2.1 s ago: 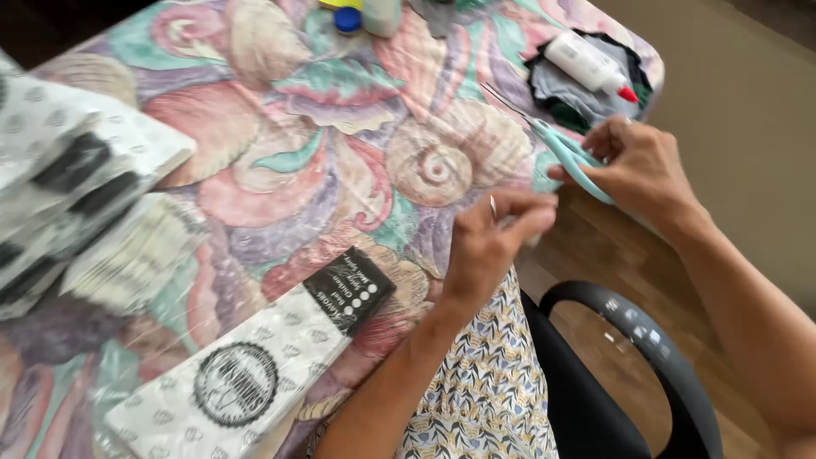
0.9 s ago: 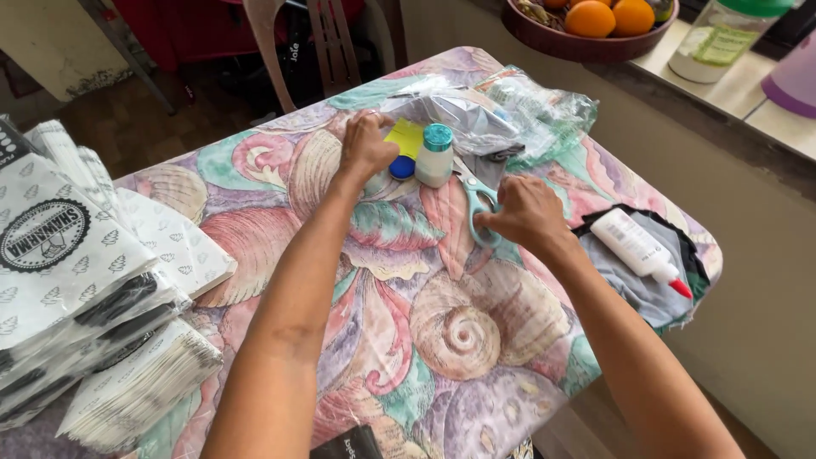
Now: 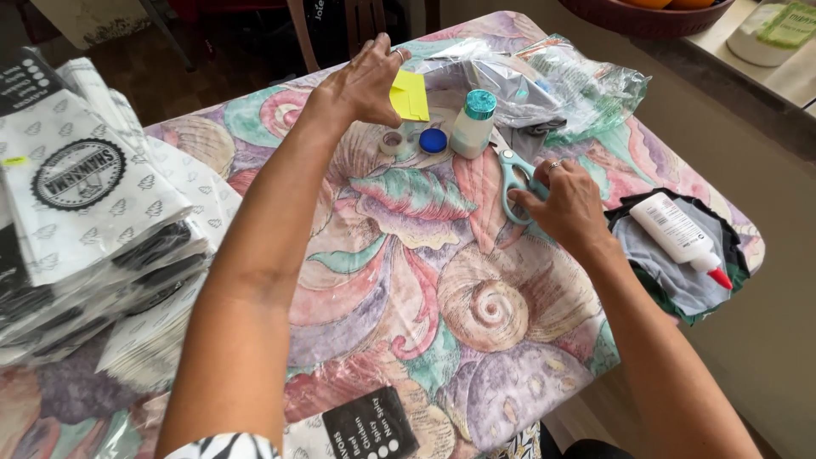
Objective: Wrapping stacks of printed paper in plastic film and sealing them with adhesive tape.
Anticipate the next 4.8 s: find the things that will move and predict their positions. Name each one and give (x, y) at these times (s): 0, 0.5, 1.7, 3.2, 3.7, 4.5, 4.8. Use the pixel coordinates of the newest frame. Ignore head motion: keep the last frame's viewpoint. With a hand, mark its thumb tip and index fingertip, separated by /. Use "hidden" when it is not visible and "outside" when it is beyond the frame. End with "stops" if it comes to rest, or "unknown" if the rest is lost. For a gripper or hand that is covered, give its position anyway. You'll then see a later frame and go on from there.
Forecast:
yellow sticky note pad: (407, 96) (492, 265) (483, 301) (498, 302) (498, 302) (498, 302) (500, 309)
left hand: (398, 124)/(407, 47) (496, 307)/(506, 228) outside/(250, 392) (364, 349)/(431, 323) (405, 318)/(387, 307) (460, 294)/(454, 281) (510, 312)/(522, 272)
right hand: (513, 194)/(539, 182) (742, 228)/(732, 223) (461, 369)/(460, 352) (424, 428)/(416, 371) (396, 447)/(416, 377) (578, 350)/(578, 334) (560, 214)/(558, 209)

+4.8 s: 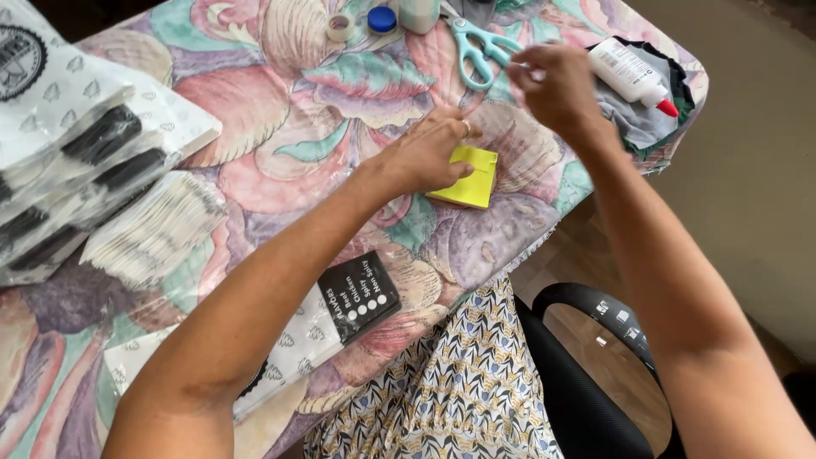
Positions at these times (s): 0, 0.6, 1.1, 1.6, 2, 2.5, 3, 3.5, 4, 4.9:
light blue scissors: (473, 42) (473, 42) (473, 42) (473, 42) (473, 42) (466, 32) (536, 98) (536, 233) (527, 222) (526, 222)
yellow sticky note pad: (464, 176) (463, 185) (464, 187) (463, 187) (461, 184) (460, 183) (465, 188) stops
left hand: (472, 174)/(479, 136) (471, 156)/(472, 149) (474, 164)/(481, 161) (474, 161)/(478, 155) (470, 166)/(475, 153) (472, 163)/(477, 149) (469, 166)/(472, 158) (465, 166)/(471, 159) (462, 169)/(463, 162) (467, 170)/(460, 162)
right hand: (508, 68)/(506, 65) (493, 155)/(489, 153) (486, 157)/(488, 159) (502, 145)/(480, 160) (497, 133)/(482, 107) (477, 85)/(485, 52) (539, 104)/(540, 131) (516, 269)/(561, 257) (510, 257)/(557, 249) (510, 256)/(551, 249)

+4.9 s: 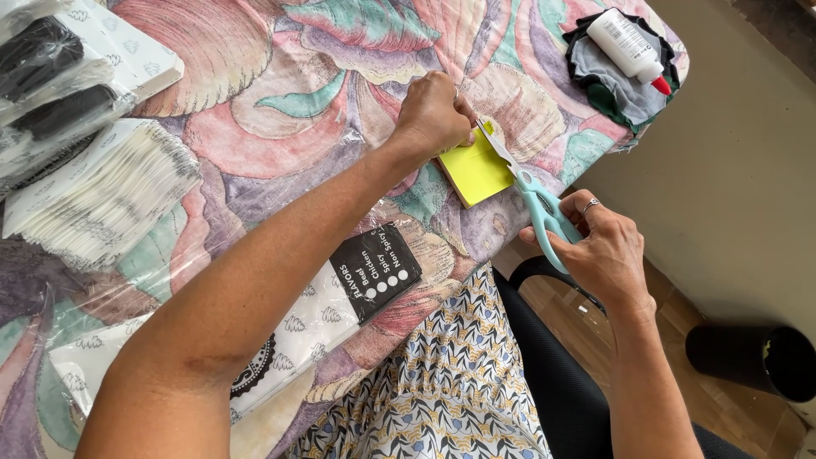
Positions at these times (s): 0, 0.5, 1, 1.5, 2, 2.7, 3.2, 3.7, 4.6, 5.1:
light blue scissors: (537, 199) (549, 196) (533, 18) (510, 13) stops
yellow sticky note pad: (476, 167) (479, 165) (494, 165) (480, 64) (450, 12) (447, 7) (450, 24) (431, 12) stops
tiny yellow paper label: hidden (500, 98) (500, 98) (499, 98) (499, 97) (514, 84) (516, 105) (486, 113) (236, 331) (234, 314)
left hand: (474, 142)/(469, 132) (470, 136)/(474, 125) (453, 142)/(477, 138) (461, 71)/(462, 48) outside (394, 6)/(414, 4) (422, 35)/outside (472, 65)/(460, 32) (302, 389)/(216, 278) (288, 387)/(215, 278)
right hand: (522, 233)/(562, 226) (534, 224)/(573, 216) (536, 38)/(572, 21) (503, 80)/(501, 74) (503, 100)/(506, 95) (516, 92)/(521, 92) (520, 109)/(521, 106) (490, 115)/(498, 113) (229, 316)/(257, 311) (227, 298)/(255, 296)

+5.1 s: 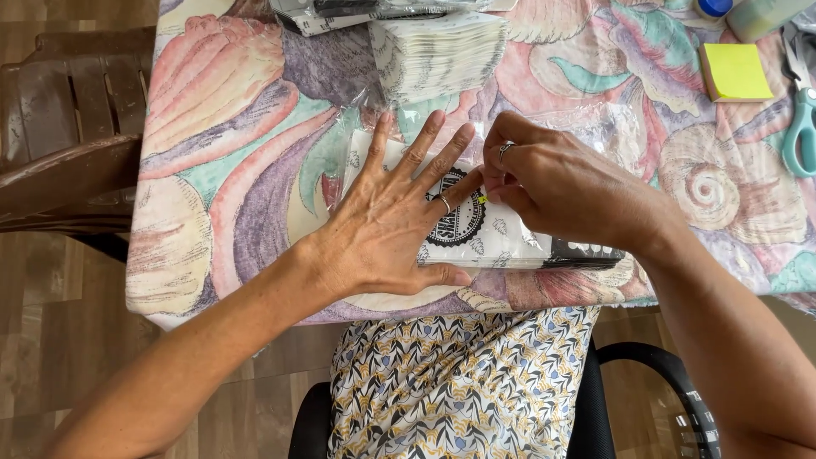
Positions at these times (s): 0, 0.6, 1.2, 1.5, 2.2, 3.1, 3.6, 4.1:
tiny yellow paper label: (482, 199) (479, 196) (493, 190) (492, 197) (485, 206) (493, 200) (522, 214) hidden
pack of printed wrappers in clear plastic: (485, 219) (485, 219) (485, 219) (485, 219) (485, 219) (481, 217) (523, 226) (553, 174)
left hand: (475, 281)/(495, 163) (479, 294)/(484, 171) (476, 292)/(492, 178) (477, 259)/(479, 191) (480, 271)/(484, 207) (396, 118)/(345, 118) (396, 113)/(375, 111) (460, 86)/(431, 29)
right hand: (487, 184)/(503, 197) (490, 180)/(504, 194) (508, 171)/(512, 162) (498, 183)/(505, 179) (492, 200)/(508, 189) (604, 158)/(613, 137) (677, 164)/(693, 138) (745, 118)/(771, 99)

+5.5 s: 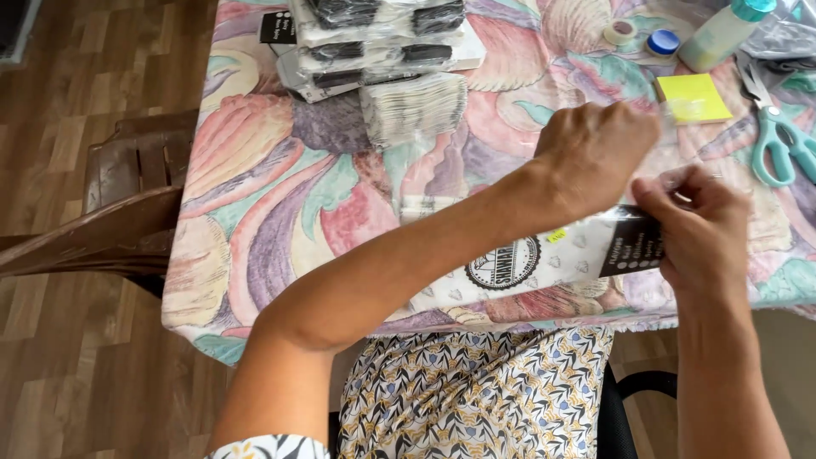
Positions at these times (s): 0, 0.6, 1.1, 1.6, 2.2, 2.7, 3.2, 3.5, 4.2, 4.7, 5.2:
tiny yellow paper label: (557, 235) (541, 224) stops
pile of plastic-wrapped paper packs: (376, 41) (376, 41) (370, 2) outside outside outside outside outside outside outside outside
loose stack of printed paper wrappers: (413, 106) (413, 106) (413, 106) (413, 106) (413, 106) (413, 106) (413, 106) (413, 106) (413, 106) (401, 75) (404, 81)
left hand: (624, 157)/(627, 152) (381, 32)/(375, 10) (262, 8)/(262, 30) (303, 12)/(260, 37) (303, 17)/(291, 52) (291, 19)/(273, 46) outside/(297, 1) outside outside (383, 46)/(359, 60) (395, 70)/(387, 57)
right hand: (635, 181)/(655, 193) (625, 158)/(640, 125) (490, 24)/(486, 31) (502, 25)/outside (494, 11)/outside outside/(491, 1) outside outside (635, 26)/(638, 25) (442, 62)/(452, 81) (413, 84)/(428, 86)

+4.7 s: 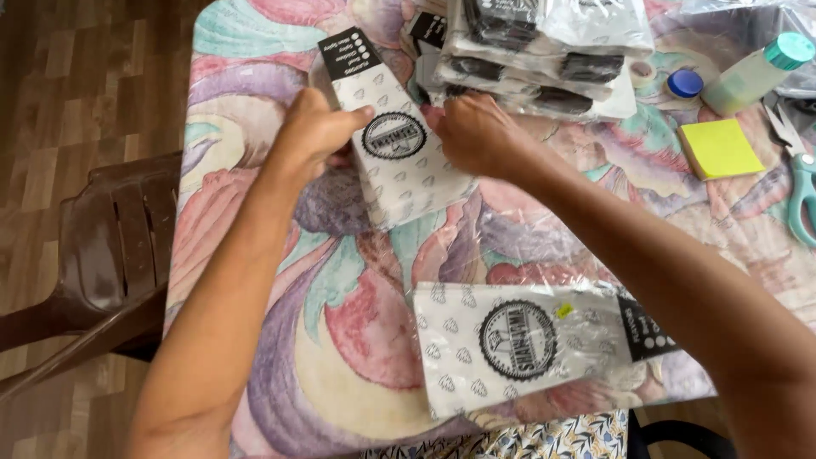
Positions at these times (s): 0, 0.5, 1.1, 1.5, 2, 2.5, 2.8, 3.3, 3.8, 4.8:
loose stack of printed paper wrappers: (393, 138) (393, 149) (390, 159) (398, 151) (411, 150) (621, 174) outside outside outside outside
left hand: (371, 112)/(344, 124) (386, 133)/(375, 118) (387, 120)/(371, 95) (397, 147)/(364, 101) (401, 143)/(375, 115) (558, 184)/(543, 121) (774, 251)/(760, 202) outside outside/(771, 112) (768, 211)/outside
right hand: (438, 125)/(450, 140) (408, 153)/(425, 154) (399, 141)/(411, 98) (398, 154)/(420, 90) (399, 151)/(404, 130) (640, 114)/(656, 98) outside outside outside outside

